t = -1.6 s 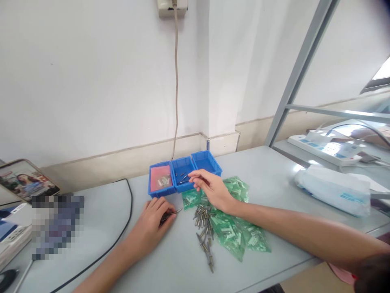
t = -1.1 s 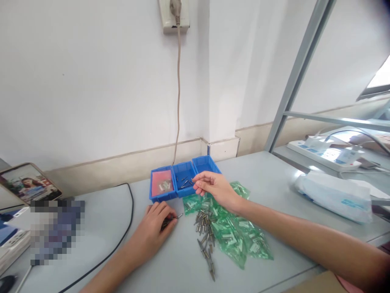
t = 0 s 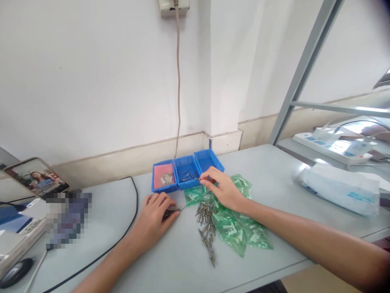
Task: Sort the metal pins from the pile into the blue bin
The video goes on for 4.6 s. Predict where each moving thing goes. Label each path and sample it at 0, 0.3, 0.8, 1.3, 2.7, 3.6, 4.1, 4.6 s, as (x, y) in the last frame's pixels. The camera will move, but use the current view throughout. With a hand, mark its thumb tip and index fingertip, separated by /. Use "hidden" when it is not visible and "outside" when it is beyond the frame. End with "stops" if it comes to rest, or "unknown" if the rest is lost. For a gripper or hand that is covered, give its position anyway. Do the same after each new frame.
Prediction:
bunch of metal pins: (169, 213) (169, 214) (167, 214) (168, 211) (173, 206) stops
left hand: (177, 211)/(175, 208) (178, 212)/(170, 203) (177, 212)/(164, 205) (175, 210)/(169, 208) (172, 207)/(171, 210) (171, 207)/(170, 210) (170, 207)/(172, 209) (166, 209)/(174, 207)

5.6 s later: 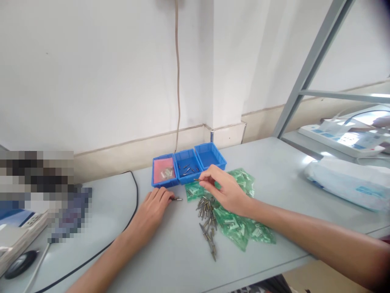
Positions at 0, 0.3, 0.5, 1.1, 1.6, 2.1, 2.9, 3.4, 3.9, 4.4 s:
small metal pin: (197, 180) (197, 177) (199, 173) (199, 175) (197, 179) (200, 174) stops

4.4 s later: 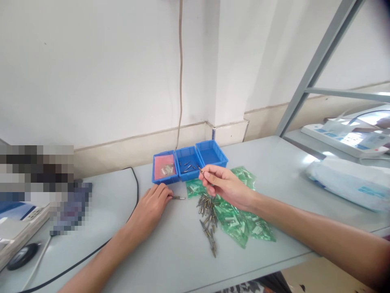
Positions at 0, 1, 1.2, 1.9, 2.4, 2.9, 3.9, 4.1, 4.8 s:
small metal pin: (201, 170) (200, 170) (200, 170) (201, 168) (202, 174) (201, 173) (196, 180) stops
right hand: (203, 172)/(203, 180) (203, 173)/(202, 179) (203, 173)/(201, 180) (203, 171)/(204, 174) (200, 176)/(206, 177) (203, 175)/(202, 179) (200, 181)/(200, 186) (201, 180)/(201, 184) (201, 181)/(200, 187)

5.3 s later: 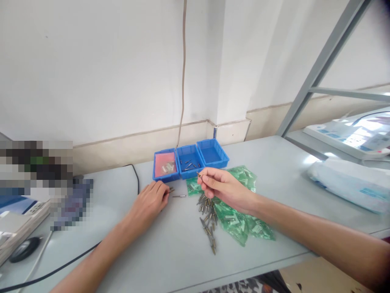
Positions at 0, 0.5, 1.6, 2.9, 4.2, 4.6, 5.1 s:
small metal pin: (180, 196) (180, 196) (180, 196) (180, 196) (182, 197) (185, 199) (189, 202)
left hand: (166, 192)/(167, 195) (165, 192)/(166, 195) (170, 193)/(171, 193) (170, 193)/(173, 189) (167, 193)/(172, 196) stops
right hand: (202, 176)/(202, 184) (202, 174)/(201, 182) (203, 173)/(199, 173) (205, 172)/(196, 160) (193, 215)/(184, 207) (193, 215)/(186, 208) (196, 209)/(191, 210)

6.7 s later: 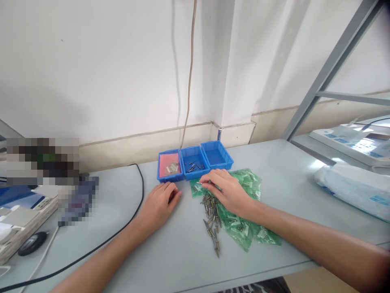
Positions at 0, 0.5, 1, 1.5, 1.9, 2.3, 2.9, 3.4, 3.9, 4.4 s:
small metal pin: (200, 182) (201, 182) (201, 180) (201, 180) (201, 179) (200, 179) (204, 179) (204, 172) (206, 179) (199, 184)
right hand: (205, 183)/(202, 186) (205, 182)/(203, 185) (207, 178)/(203, 181) (208, 179)/(203, 182) (209, 177)/(203, 182) (209, 177)/(202, 180) (209, 173)/(204, 178) (207, 174)/(205, 171) (207, 173)/(204, 179) (202, 182)/(201, 186)

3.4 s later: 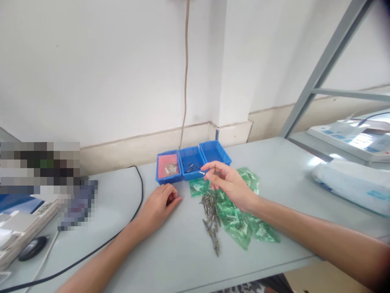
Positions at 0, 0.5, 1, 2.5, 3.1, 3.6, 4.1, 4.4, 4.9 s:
small metal pin: (202, 173) (204, 179) (198, 184) (208, 163) (207, 169) (204, 169) (200, 176) (203, 175) (198, 169)
right hand: (205, 174)/(203, 171) (205, 173)/(202, 180) (200, 183)/(199, 186) (210, 168)/(212, 173) (208, 171)/(210, 175) (206, 173)/(210, 176) (207, 177)/(203, 179) (210, 174)/(203, 178) (203, 171)/(203, 175)

